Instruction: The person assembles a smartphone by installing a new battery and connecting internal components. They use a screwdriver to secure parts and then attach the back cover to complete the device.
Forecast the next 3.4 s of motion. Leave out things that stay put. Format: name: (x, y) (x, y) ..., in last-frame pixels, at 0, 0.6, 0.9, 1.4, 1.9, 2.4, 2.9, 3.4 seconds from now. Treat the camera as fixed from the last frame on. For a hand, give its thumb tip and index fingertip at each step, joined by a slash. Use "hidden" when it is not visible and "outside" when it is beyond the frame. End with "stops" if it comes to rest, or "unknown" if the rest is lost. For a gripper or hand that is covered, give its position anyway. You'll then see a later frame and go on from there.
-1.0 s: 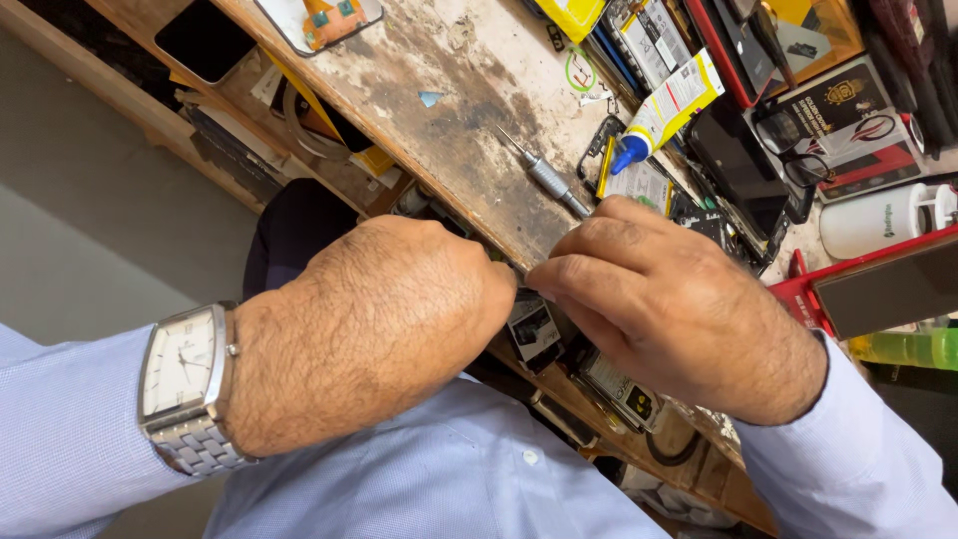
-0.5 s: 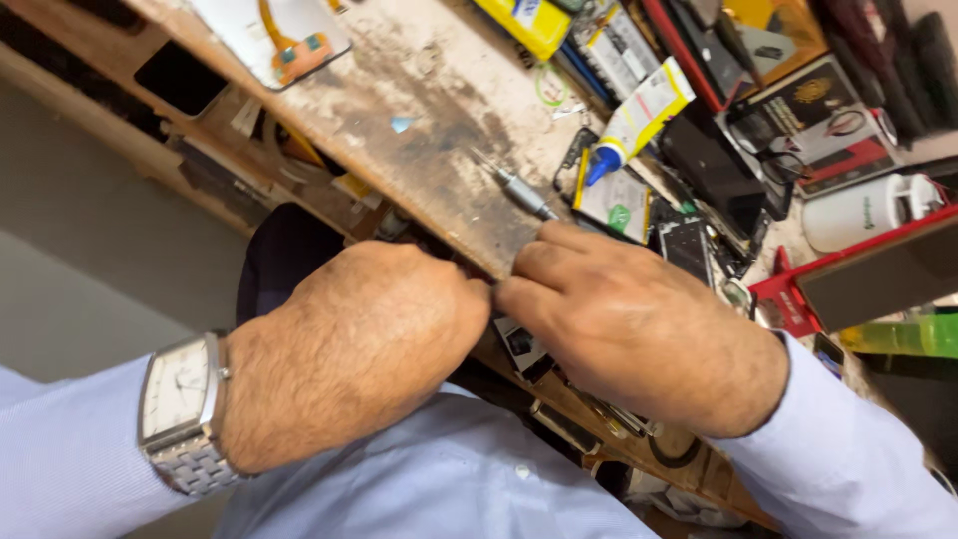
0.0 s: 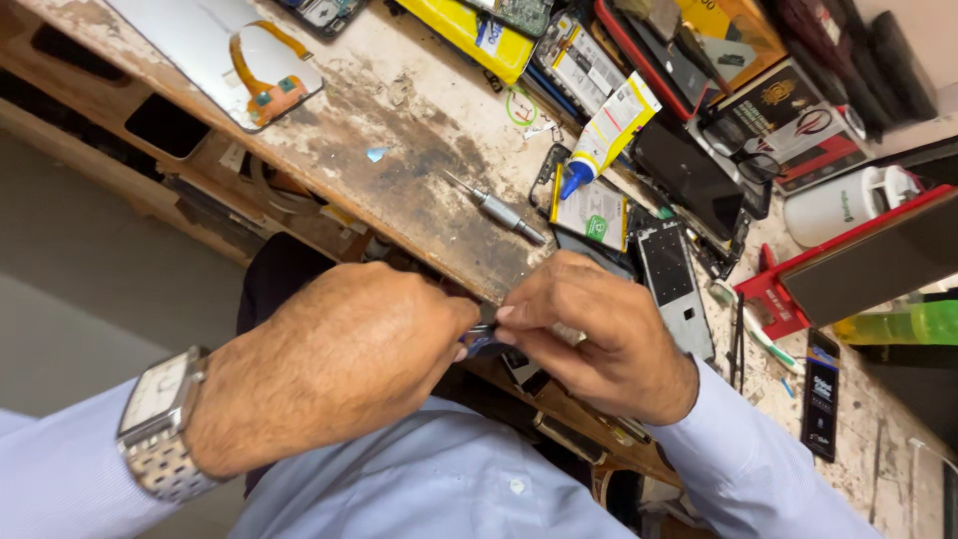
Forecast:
Meetoo phone display with orange pull tab: (479, 337) (470, 255) (457, 230) (486, 238) (464, 276) (458, 287) (522, 347) (579, 343)
Meetoo Original Combo printed screen panel: (820, 397) (820, 397) (820, 397) (820, 397) (820, 397) (820, 397) (820, 397) (837, 417)
left hand: (449, 348)/(440, 338) (461, 253)/(459, 221) (443, 200)/(442, 153) (472, 252)/(456, 191) (456, 281)/(428, 224) (448, 302)/(418, 225) (525, 366)/(503, 274) (578, 360)/(574, 280)
right hand: (503, 337)/(510, 317) (523, 285)/(551, 180) (504, 279)/(500, 232) (544, 329)/(550, 273) (510, 395)/(564, 322) (550, 465)/(595, 408) (594, 491)/(643, 443) (840, 447)/(902, 447)

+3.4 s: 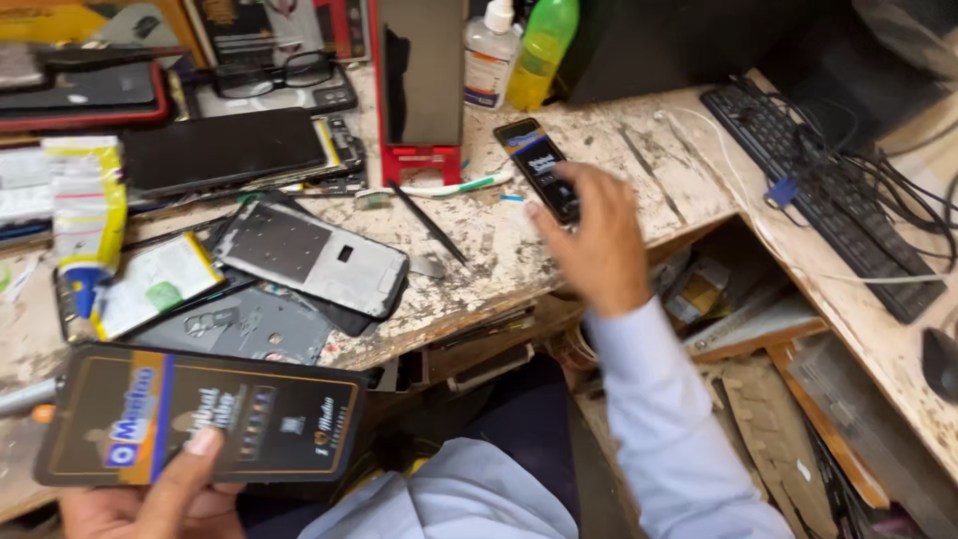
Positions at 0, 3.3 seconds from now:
Meetoo phone display with orange pull tab: (202, 416) outside
Meetoo Original Combo printed screen panel: (545, 171) (18, 206)
left hand: (207, 439)/(125, 376) outside

